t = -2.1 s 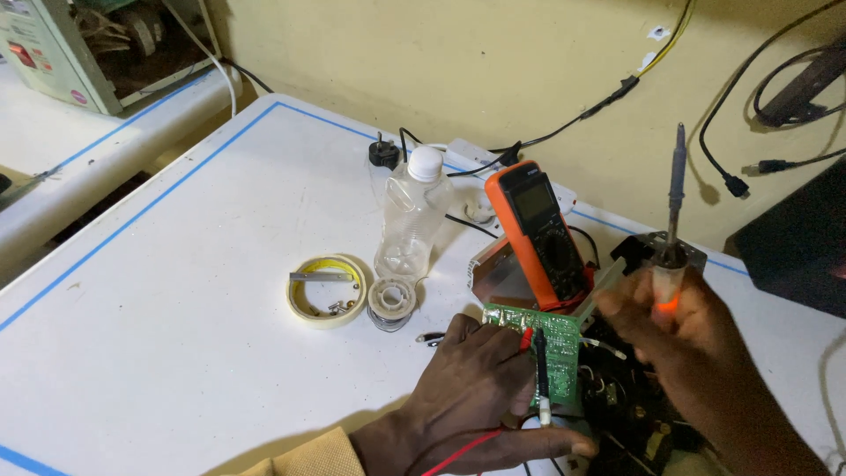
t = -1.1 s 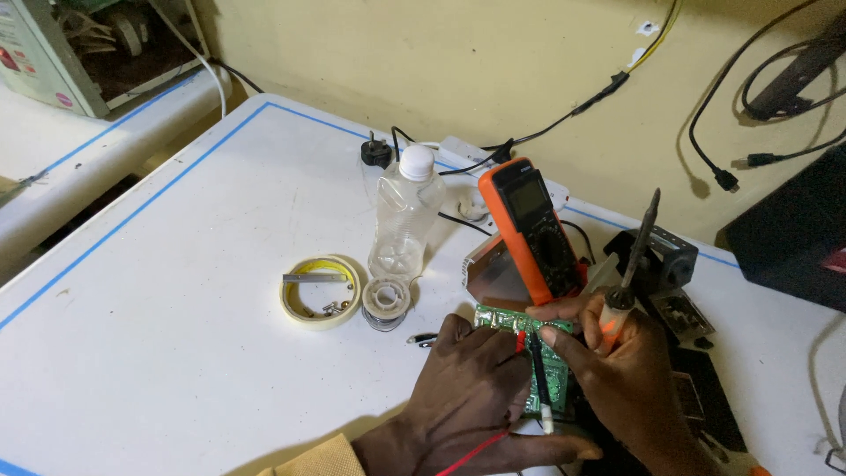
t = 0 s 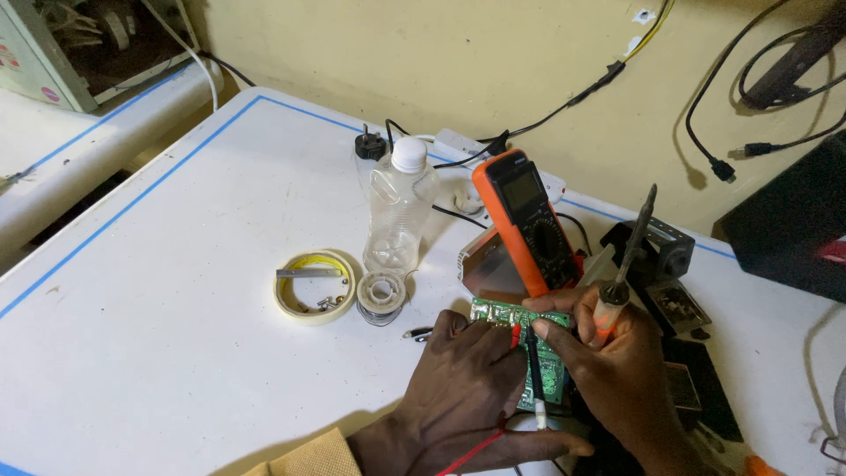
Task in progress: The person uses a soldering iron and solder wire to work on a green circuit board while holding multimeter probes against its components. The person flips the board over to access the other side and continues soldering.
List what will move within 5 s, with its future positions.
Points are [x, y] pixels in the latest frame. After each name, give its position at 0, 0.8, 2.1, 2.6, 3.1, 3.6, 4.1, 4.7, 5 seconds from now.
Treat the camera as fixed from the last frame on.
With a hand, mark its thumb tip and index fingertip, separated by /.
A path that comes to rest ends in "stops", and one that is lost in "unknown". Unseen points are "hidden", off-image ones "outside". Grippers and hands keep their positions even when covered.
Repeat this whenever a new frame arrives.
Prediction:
orange-handled soldering iron: [615, 291] [625, 300] [758, 386] [762, 389] [794, 343] [736, 333] [738, 368] [746, 410] [739, 415]
green circuit board: [534, 346] [538, 347] [533, 333] [533, 331] [529, 350] [525, 365] [541, 387] [560, 390] [560, 392]
red multimeter probe: [514, 338] [517, 334] [542, 350] [553, 348] [486, 302] [506, 284] [512, 323] [514, 360] [521, 366]
black multimeter probe: [535, 374] [535, 370] [628, 360] [634, 361] [682, 325] [623, 313] [620, 336] [619, 352] [618, 354]
left hand: [575, 444]/[500, 398] [572, 440]/[500, 388] [545, 398]/[558, 388] [549, 405]/[579, 362] [506, 307]/[526, 283] [509, 266]/[537, 302] [518, 308]/[547, 344] [539, 364]/[551, 364] [545, 371]/[549, 362]
right hand: [540, 325]/[573, 344] [548, 333]/[571, 340] [592, 359]/[612, 356] [597, 358]/[636, 373] [636, 323]/[652, 335] [592, 321]/[625, 347] [590, 351]/[636, 374] [590, 358]/[621, 380] [582, 357]/[605, 372]

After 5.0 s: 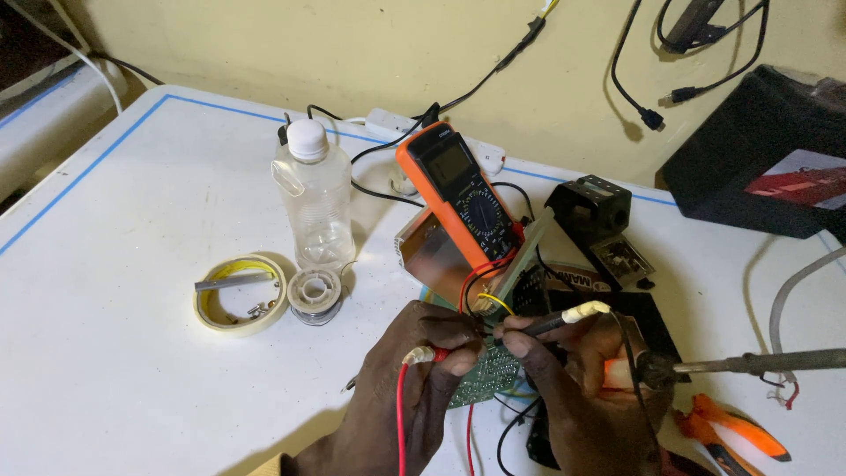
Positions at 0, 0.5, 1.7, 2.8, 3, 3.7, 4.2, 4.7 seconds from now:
orange-handled soldering iron: [661, 369] [643, 362] [634, 341] [638, 357] [638, 356] [635, 358] [634, 355] [630, 352]
red multimeter probe: [438, 354] [440, 353] [451, 342] [465, 337] [467, 341] [488, 347] [492, 330] [496, 331]
left hand: [458, 357]/[471, 345] [467, 354]/[473, 341] [481, 350]/[501, 333] [492, 350]/[498, 346] [486, 354]/[486, 350] [517, 353]/[520, 320] [521, 335]/[461, 369] [524, 336]/[512, 340]
right hand: [512, 332]/[535, 344] [521, 338]/[561, 374] [512, 340]/[546, 360] [512, 340]/[540, 350] [513, 340]/[532, 348] [516, 351]/[564, 364] [511, 338]/[533, 352] [514, 339]/[529, 338]

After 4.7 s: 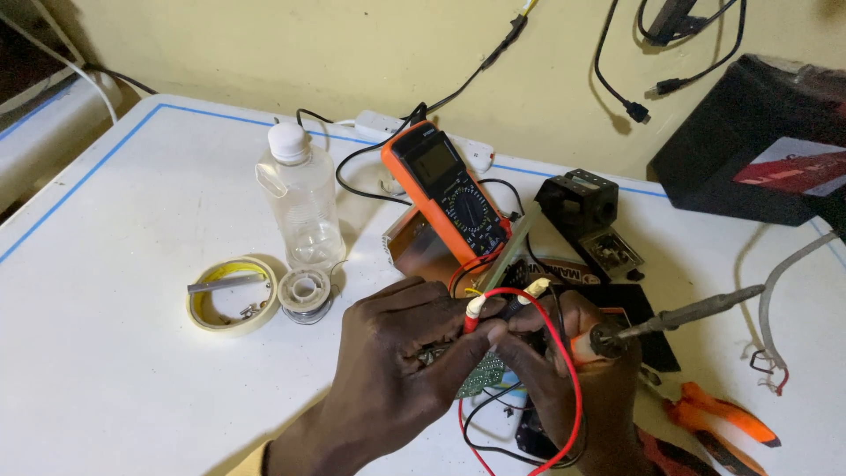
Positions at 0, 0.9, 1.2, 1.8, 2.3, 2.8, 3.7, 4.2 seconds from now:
orange-handled soldering iron: [611, 340] [609, 340] [602, 336] [633, 308] [602, 298] [571, 351] [530, 359] [533, 366]
green circuit board: [481, 370] [476, 373] [474, 373] [471, 373] [506, 356] [477, 367] [475, 388] [458, 390]
red multimeter probe: [472, 320] [469, 317] [472, 319] [468, 337] [497, 427] hidden hidden hidden
black multimeter probe: [518, 304] [517, 311] [516, 313] [517, 333] [544, 410] hidden hidden hidden
left hand: [498, 325]/[488, 329] [498, 329]/[454, 356] [501, 331]/[500, 331] [484, 345]/[498, 328] [515, 382]/[523, 374] [486, 381]/[470, 407] [491, 414]/[499, 424] [461, 427]/[506, 412]
right hand: [498, 331]/[513, 329] [495, 345]/[553, 338] [495, 332]/[542, 346] [524, 338]/[572, 359] [618, 312]/[597, 369] [562, 378]/[537, 363] [517, 385]/[498, 369] [504, 377]/[514, 390]

